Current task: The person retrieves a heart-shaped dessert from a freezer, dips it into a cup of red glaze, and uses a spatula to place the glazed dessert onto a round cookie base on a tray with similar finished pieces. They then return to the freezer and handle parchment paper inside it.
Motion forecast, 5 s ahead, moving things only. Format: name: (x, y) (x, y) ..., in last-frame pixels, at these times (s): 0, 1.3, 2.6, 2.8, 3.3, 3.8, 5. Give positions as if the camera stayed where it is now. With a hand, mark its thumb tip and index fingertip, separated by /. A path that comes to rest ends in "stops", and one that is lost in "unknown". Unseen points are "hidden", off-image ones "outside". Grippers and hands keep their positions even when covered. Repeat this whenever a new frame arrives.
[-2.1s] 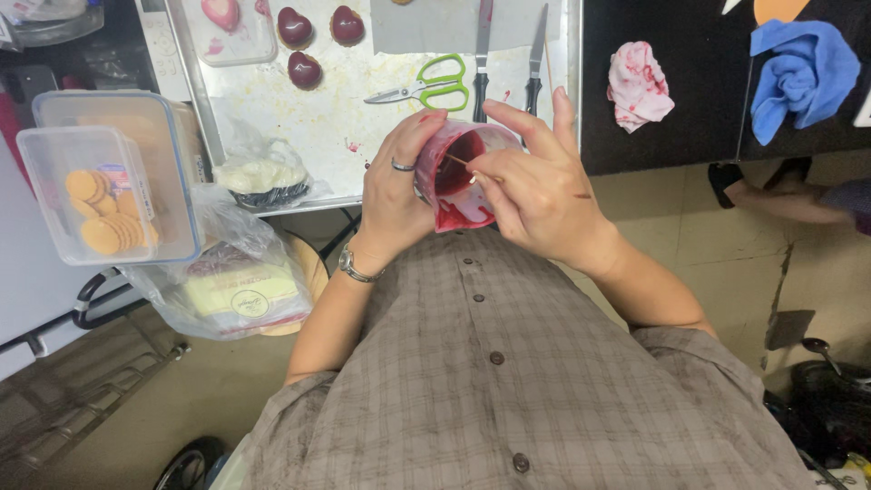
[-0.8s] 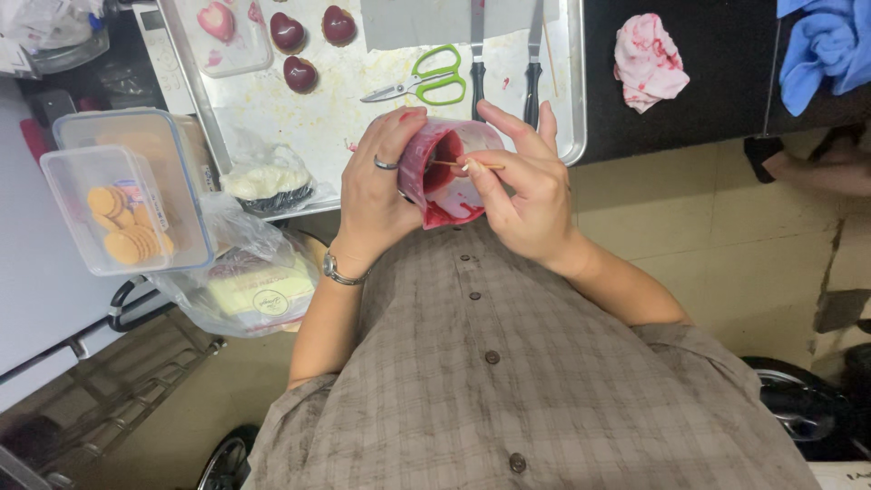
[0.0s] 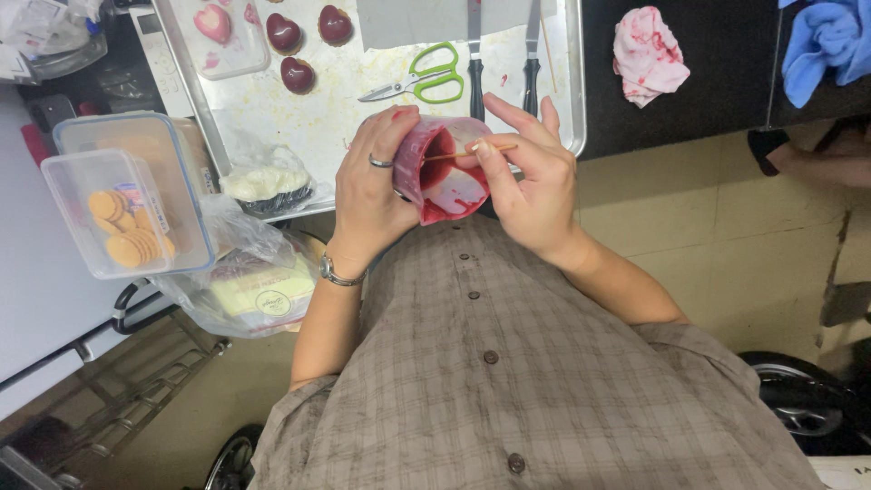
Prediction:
clear plastic cup of red glaze: (444, 169) (445, 165) (449, 156) (464, 149) (487, 119) (495, 134) (479, 131)
red glazed heart dessert on a skewer: (435, 158) (435, 156) (483, 160) (516, 143) (573, 114) (572, 114) (564, 142)
left hand: (452, 187)/(413, 115) (425, 172)/(412, 111) (471, 204)/(437, 118) (480, 198)/(452, 111) (497, 157)/(470, 89) (500, 170)/(480, 100) (464, 180)/(418, 98)
right hand: (484, 144)/(473, 152) (515, 127)/(497, 137) (588, 103)/(570, 119) (605, 92)/(589, 106) (632, 75)/(616, 82) (627, 73)/(613, 82) (615, 91)/(600, 97)

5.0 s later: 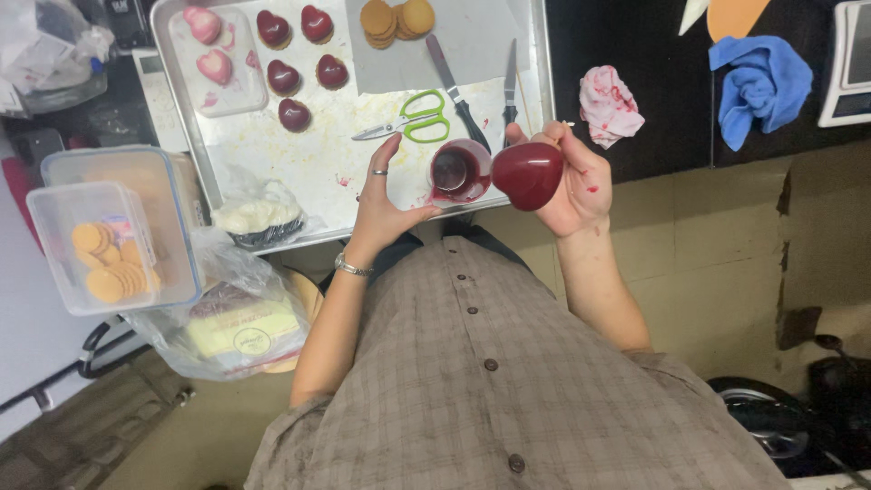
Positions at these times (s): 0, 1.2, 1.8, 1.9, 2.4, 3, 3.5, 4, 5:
red glazed heart dessert on a skewer: (528, 174) (475, 148) (466, 149) (465, 149) (486, 165) (482, 169) (498, 165) (499, 161) (497, 155)
left hand: (439, 211)/(395, 137) (395, 151)/(375, 99) (386, 151)/(375, 116) (385, 151)/(374, 117) (377, 141)/(380, 114) (479, 120)/(533, 47) (474, 95)/(530, 22) (451, 98)/(503, 35) (441, 95)/(505, 145)
right hand: (568, 131)/(556, 136) (572, 133)/(561, 139) (563, 131)/(552, 138) (563, 131)/(551, 137) (577, 134)/(560, 144) (570, 118)/(556, 128) (572, 115)/(558, 120) (571, 115)/(560, 118) (558, 117)/(549, 121)

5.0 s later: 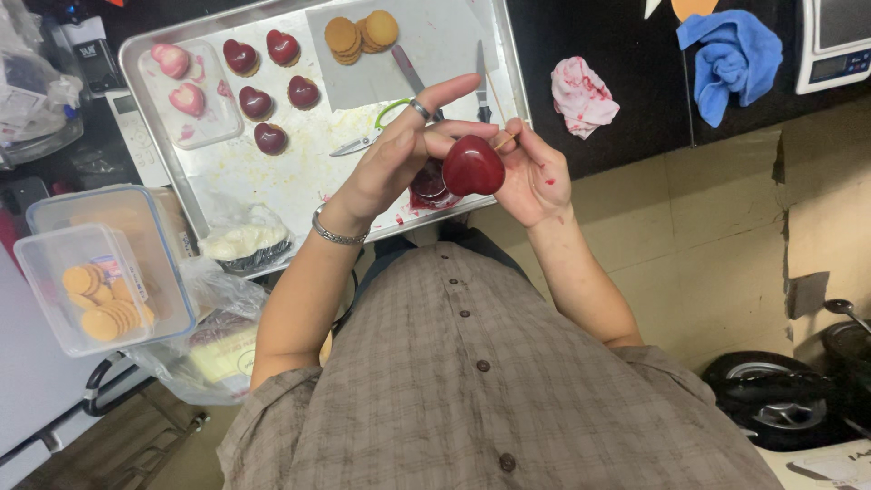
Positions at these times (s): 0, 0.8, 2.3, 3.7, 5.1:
red glazed heart dessert on a skewer: (474, 166) (478, 173) (495, 166) (486, 173) (459, 198)
left hand: (405, 127)/(472, 162) (403, 134)/(475, 169) (402, 139)/(466, 87) (410, 240)/(407, 185) (353, 155)/(400, 87)
right hand: (527, 125)/(517, 130) (518, 126)/(502, 133) (524, 120)/(492, 124) (522, 137)/(513, 145) (499, 137)/(490, 155)

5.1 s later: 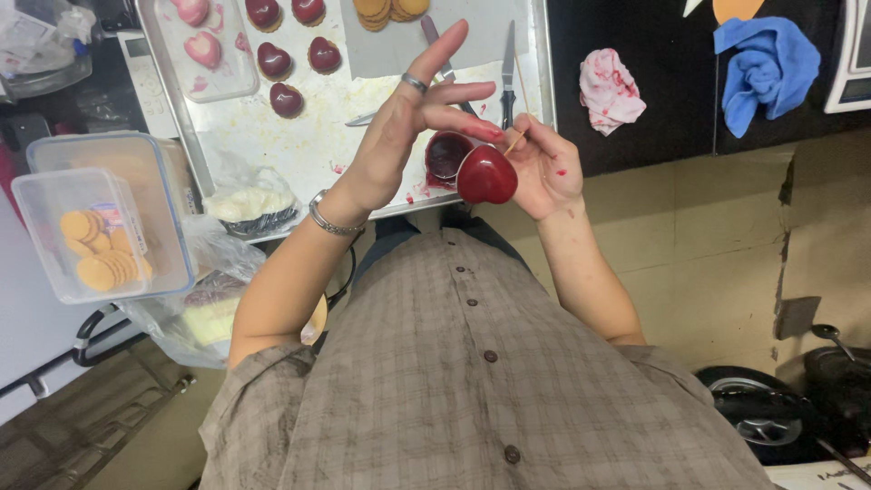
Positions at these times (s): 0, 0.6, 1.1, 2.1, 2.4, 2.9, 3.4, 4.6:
red glazed heart dessert on a skewer: (486, 176) (490, 165) (487, 164) (497, 166) (502, 162) (497, 160) (497, 160) (482, 173)
left hand: (400, 107)/(451, 41) (392, 101)/(474, 80) (409, 104)/(487, 155) (418, 132)/(472, 173) (429, 175)/(438, 111) (432, 217)/(442, 175) (421, 217)/(416, 171) (405, 129)/(460, 58)

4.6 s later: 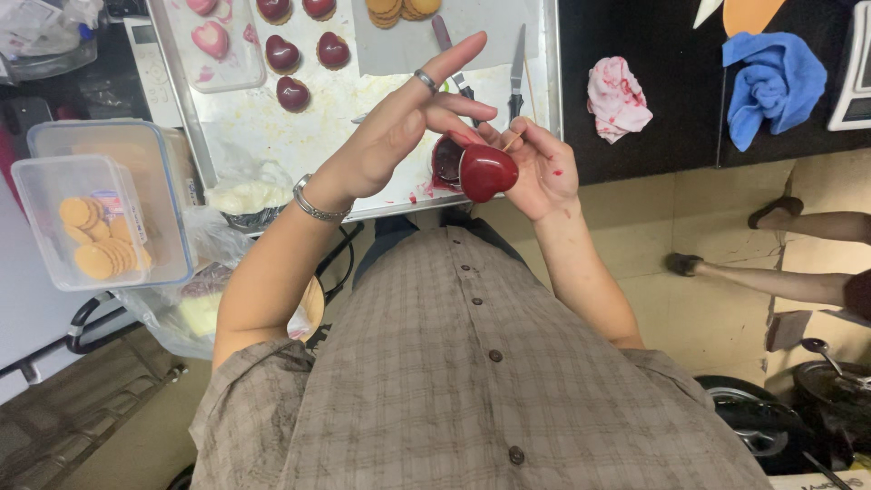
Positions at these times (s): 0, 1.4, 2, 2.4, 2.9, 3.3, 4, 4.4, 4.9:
red glazed heart dessert on a skewer: (487, 173) (497, 155) (502, 154) (500, 154) (495, 152) (505, 152) (499, 152) (503, 156) (510, 145)
left hand: (415, 127)/(469, 56) (420, 143)/(476, 162) (446, 211)/(448, 158) (417, 195)/(431, 182) (406, 181)/(357, 110) (397, 170)/(408, 100) (402, 151)/(445, 95) (411, 160)/(454, 100) (416, 170)/(446, 105)
right hand: (530, 122)/(518, 130) (539, 115)/(532, 117) (545, 120)/(537, 122) (544, 120)/(537, 126) (551, 122)/(543, 125) (564, 122)/(554, 127) (554, 121)/(546, 124) (552, 120)/(544, 121) (555, 114)/(542, 116)

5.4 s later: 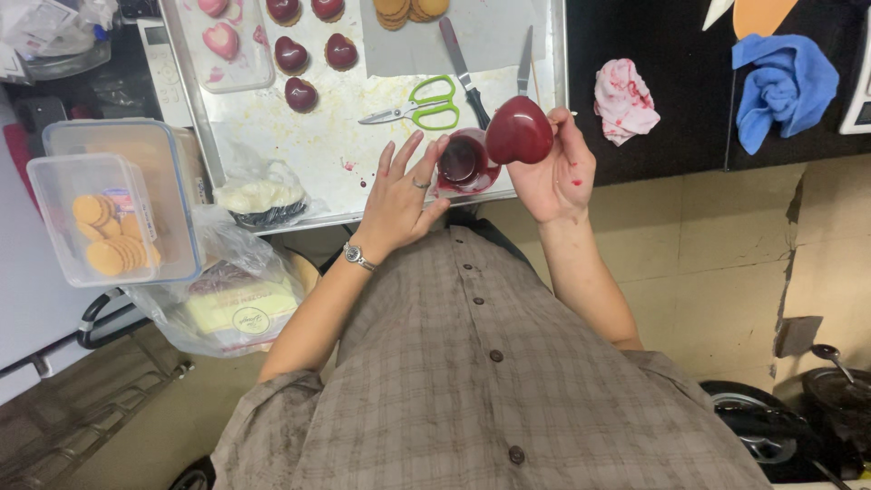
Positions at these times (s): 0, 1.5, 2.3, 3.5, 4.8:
red glazed heart dessert on a skewer: (519, 132) (540, 115) (529, 120) (545, 132) (544, 123)
left hand: (449, 202)/(436, 140) (384, 118)/(442, 53) (402, 126)/(471, 71) (390, 116)/(467, 70) (443, 221)/(470, 197)
right hand: (572, 116)/(561, 118) (589, 107)/(566, 88) (591, 113)/(576, 115) (587, 116)/(563, 106) (590, 122)/(570, 104)

